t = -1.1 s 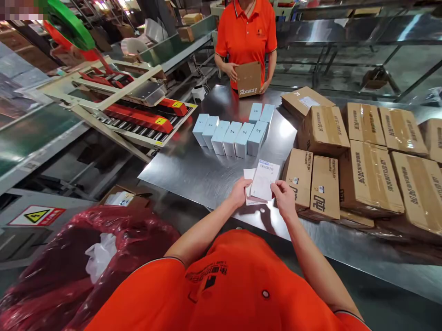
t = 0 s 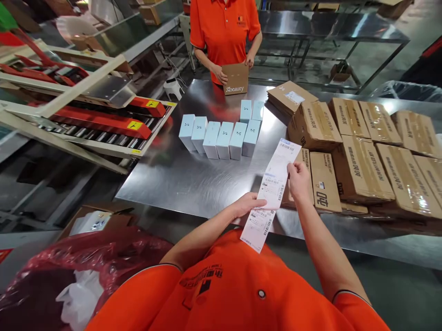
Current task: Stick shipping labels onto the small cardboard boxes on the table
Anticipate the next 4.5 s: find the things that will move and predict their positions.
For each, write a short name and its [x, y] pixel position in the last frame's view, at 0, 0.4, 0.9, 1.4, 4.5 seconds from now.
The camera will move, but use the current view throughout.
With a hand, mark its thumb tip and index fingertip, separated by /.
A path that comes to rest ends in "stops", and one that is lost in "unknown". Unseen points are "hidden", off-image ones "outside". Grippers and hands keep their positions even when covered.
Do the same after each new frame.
strip of white shipping labels: [271, 195] [271, 187] [268, 184] [295, 184] outside
left hand: [268, 203]/[268, 202] [267, 202]/[267, 199] [262, 198]/[264, 196] [298, 186]/[297, 183] outside
right hand: [289, 164]/[289, 167] [291, 156]/[293, 158] [285, 157]/[284, 158] [334, 147]/[326, 148] unknown

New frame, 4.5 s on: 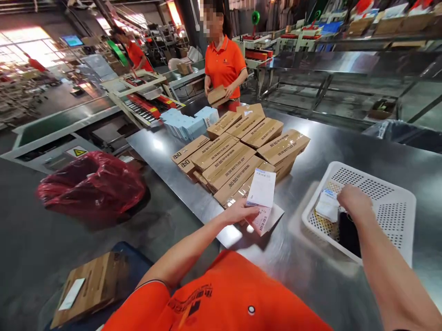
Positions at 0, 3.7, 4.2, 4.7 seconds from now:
strip of white shipping labels: [262, 200] hidden hidden [243, 248]

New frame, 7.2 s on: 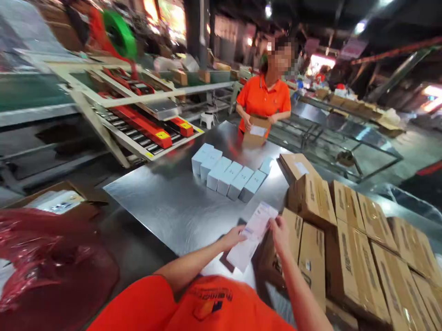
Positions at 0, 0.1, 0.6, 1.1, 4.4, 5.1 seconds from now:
strip of white shipping labels: [251, 236] [255, 231] [255, 232] [239, 202] [236, 244] [246, 255]
single white shipping label: hidden hidden hidden hidden [304, 216] [273, 246]
left hand: [253, 234]/[254, 229] [254, 239]/[257, 229] [258, 236]/[258, 236] [243, 191]/[242, 196] [244, 226]/[249, 229] [251, 241]/[255, 239]
right hand: [271, 219]/[271, 223] [273, 214]/[274, 217] [275, 212]/[277, 212] [285, 234]/[287, 234] [316, 214]/[308, 214] [282, 241]/[280, 248]

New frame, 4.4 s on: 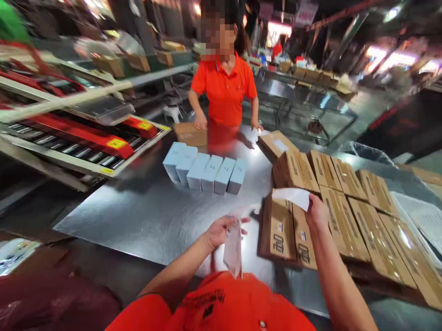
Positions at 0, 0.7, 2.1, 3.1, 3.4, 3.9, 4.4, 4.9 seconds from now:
strip of white shipping labels: [233, 246] [245, 254] [239, 242] [241, 225] [242, 223] [245, 242] [243, 243] [251, 243]
small brown cardboard box: [278, 228] [278, 228] [278, 228] [274, 223] [272, 221] [284, 215] stops
small brown cardboard box: [305, 235] [305, 235] [305, 235] [305, 235] [305, 235] [305, 235] [305, 235] [289, 230]
single white shipping label: [291, 197] [277, 232] [281, 201] [276, 209] [274, 212] [284, 206] stops
left hand: [237, 225]/[243, 226] [247, 238]/[251, 234] [243, 229]/[247, 231] [242, 233]/[245, 222] [247, 214]/[244, 208] [255, 223]/[252, 222] [253, 229]/[249, 227] [264, 232]/[260, 229]
right hand: [302, 193]/[294, 195] [276, 228]/[276, 234] [278, 203]/[278, 196] unknown

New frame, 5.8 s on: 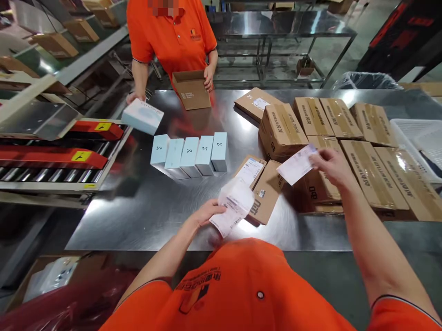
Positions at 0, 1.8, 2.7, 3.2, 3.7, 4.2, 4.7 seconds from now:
strip of white shipping labels: [232, 206] [222, 197] [218, 213] [212, 217] [211, 221] [212, 222] [209, 219]
small brown cardboard box: [246, 181] [246, 181] [246, 181] [246, 181] [246, 181] [246, 181] [237, 189]
single white shipping label: [298, 164] hidden [273, 176] [273, 176] [273, 176] [273, 176] hidden
left hand: [228, 211]/[230, 207] [221, 202]/[222, 200] [209, 223]/[201, 197] [215, 221]/[210, 200] [216, 209]/[213, 203] [214, 209]/[206, 190] [220, 211]/[225, 201]

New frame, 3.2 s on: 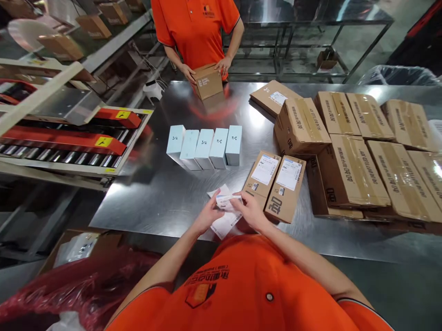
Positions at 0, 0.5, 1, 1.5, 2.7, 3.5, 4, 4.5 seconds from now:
strip of white shipping labels: [225, 210] [223, 214] [223, 214] [220, 212] [237, 197] [236, 203] [237, 202] [227, 209]
small brown cardboard box: [260, 181] [260, 181] [260, 181] [258, 183] [269, 156] [266, 163] [266, 166] [266, 190]
small brown cardboard box: [285, 188] [285, 188] [285, 188] hidden hidden [299, 172] [300, 174] [293, 185]
left hand: [227, 214]/[223, 192] [229, 202]/[225, 197] [227, 202]/[219, 183] [231, 205]/[237, 195] [260, 153]/[257, 156] [257, 163]/[255, 160] [256, 167]/[255, 163] [240, 198]/[240, 190]
right hand: [233, 198]/[232, 199] [258, 187]/[254, 184] [266, 195]/[263, 190] unknown

